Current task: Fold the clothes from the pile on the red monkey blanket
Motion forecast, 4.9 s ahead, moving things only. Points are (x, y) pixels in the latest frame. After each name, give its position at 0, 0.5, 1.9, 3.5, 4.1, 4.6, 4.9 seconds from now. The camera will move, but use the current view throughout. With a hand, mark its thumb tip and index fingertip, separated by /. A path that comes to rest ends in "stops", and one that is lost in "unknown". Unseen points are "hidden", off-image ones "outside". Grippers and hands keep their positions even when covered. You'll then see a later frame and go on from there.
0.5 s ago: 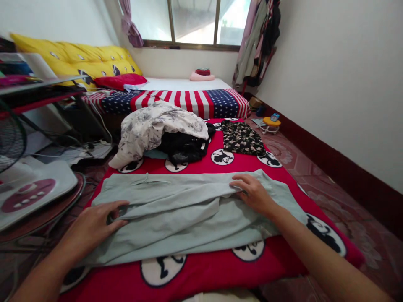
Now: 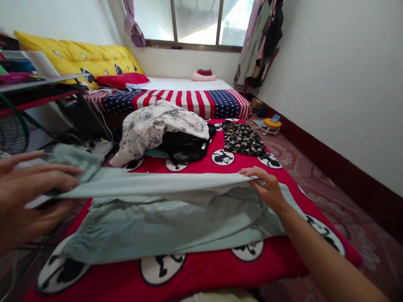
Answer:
pale green trousers: (183, 210) (181, 210) (198, 213) (180, 213) (180, 213) (180, 213) (173, 205)
right hand: (247, 178)/(244, 176) (243, 177)/(244, 183) (236, 180)/(230, 176) (198, 201)/(198, 183) (219, 196)/(224, 180) (264, 212)/(255, 201) (275, 198)/(270, 196)

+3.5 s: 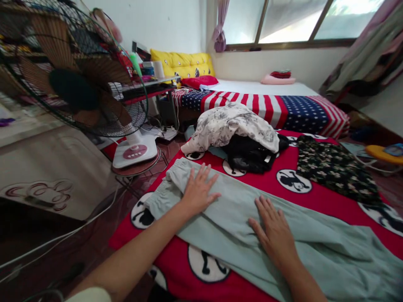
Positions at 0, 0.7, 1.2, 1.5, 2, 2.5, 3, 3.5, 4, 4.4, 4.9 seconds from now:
pale green trousers: (242, 226) (242, 226) (242, 226) (234, 213) (232, 212) (231, 211) (229, 212) (226, 227) (232, 226) (222, 227) (224, 225)
left hand: (219, 196)/(218, 176) (192, 186)/(192, 172) unknown
right hand: (252, 219)/(255, 199) (280, 226)/(291, 210) (376, 299)/(356, 271) outside/(386, 278) (383, 282)/(378, 286) (354, 245)/(356, 236) (357, 246)/(355, 246) (278, 240)/(293, 218) (331, 218)/(329, 212) (365, 226)/(367, 233) (397, 252)/(399, 265)

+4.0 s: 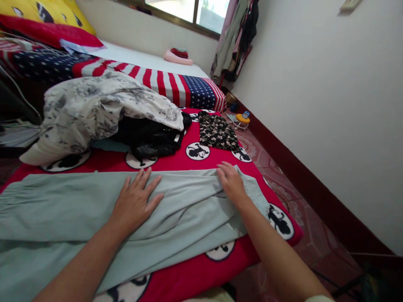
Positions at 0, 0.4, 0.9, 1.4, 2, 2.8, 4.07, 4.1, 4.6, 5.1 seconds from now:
pale green trousers: (148, 225) (147, 226) (147, 226) (159, 222) (147, 235) stops
left hand: (161, 194)/(162, 177) (161, 195)/(160, 176) (160, 195)/(159, 176) (166, 206)/(164, 181) (138, 198)/(133, 176) (110, 193)/(93, 174) (81, 228)/(81, 201) (81, 228)/(82, 202) (91, 215)/(90, 198) (128, 191)/(127, 171)
right hand: (219, 171)/(218, 166) (235, 165)/(237, 169) (245, 173)/(246, 179) (248, 198)/(248, 200) (151, 206)/(153, 184) (156, 200)/(156, 182) (155, 200)/(156, 182) (155, 200)/(157, 182) (150, 200)/(152, 182) (159, 187)/(169, 166)

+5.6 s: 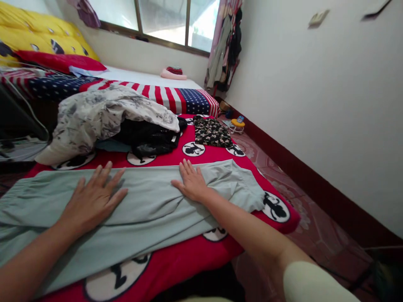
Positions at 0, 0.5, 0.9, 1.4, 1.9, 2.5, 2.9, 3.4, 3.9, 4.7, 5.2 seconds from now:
pale green trousers: (142, 210) (142, 210) (150, 202) (156, 202) (160, 201) (162, 201) (161, 206) (161, 206) (159, 204) (180, 199) (201, 197)
left hand: (119, 188)/(119, 171) (103, 192)/(106, 175) (149, 220)/(155, 215) (161, 209)/(160, 202) (159, 212)/(157, 210) (153, 208)/(160, 208) (159, 206)/(161, 197) (53, 187)/(29, 173) (40, 200)/(30, 201) (83, 174)/(100, 171) (185, 187)/(187, 168)
right hand: (174, 177)/(183, 162) (200, 176)/(203, 162) (183, 198)/(180, 201) (175, 199)/(175, 196) (184, 201)/(183, 203) (192, 191)/(190, 193) (174, 195)/(170, 183) (164, 208)/(156, 190) (164, 207)/(157, 192) (104, 194)/(119, 173) (214, 174)/(216, 165)

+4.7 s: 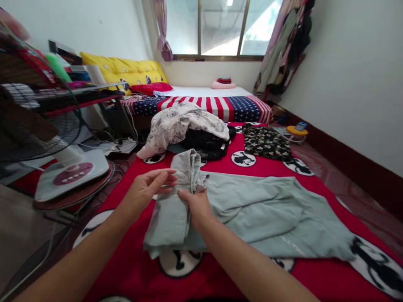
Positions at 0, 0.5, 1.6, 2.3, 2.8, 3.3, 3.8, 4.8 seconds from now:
pale green trousers: (230, 210) (247, 213) (254, 218) (219, 188) (218, 181) (223, 183) stops
left hand: (170, 172)/(175, 170) (239, 200)/(241, 181) (229, 184)/(223, 170) (190, 171)/(188, 162) (242, 220)/(246, 199) (239, 175)/(239, 181) (235, 175)/(236, 175) (230, 173)/(233, 171)
right hand: (178, 189)/(185, 175) (272, 193)/(274, 182) (288, 193)/(303, 183) (269, 172)/(276, 162) (262, 212)/(260, 200) (267, 200)/(266, 204) (254, 198)/(256, 203) (252, 173)/(252, 173)

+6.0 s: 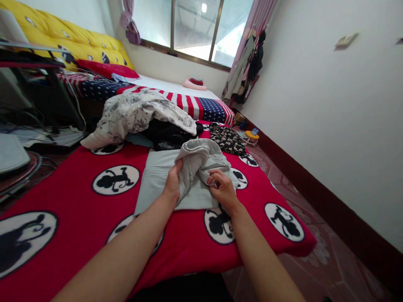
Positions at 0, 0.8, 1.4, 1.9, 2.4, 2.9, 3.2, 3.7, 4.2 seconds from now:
left hand: (182, 159)/(188, 158) (183, 160)/(190, 158) (183, 159)/(188, 157) (184, 160)/(188, 158) (191, 162)/(196, 161) (213, 184)/(217, 185) (192, 194)/(194, 194) (159, 209)/(164, 212) (181, 177)/(182, 164)
right hand: (214, 188)/(209, 186) (209, 176)/(212, 175) (220, 171)/(223, 170) (210, 173)/(208, 173) (226, 166)/(221, 169) (226, 180)/(230, 170) (229, 178)/(232, 171) (232, 191)/(227, 195) (197, 171)/(199, 156)

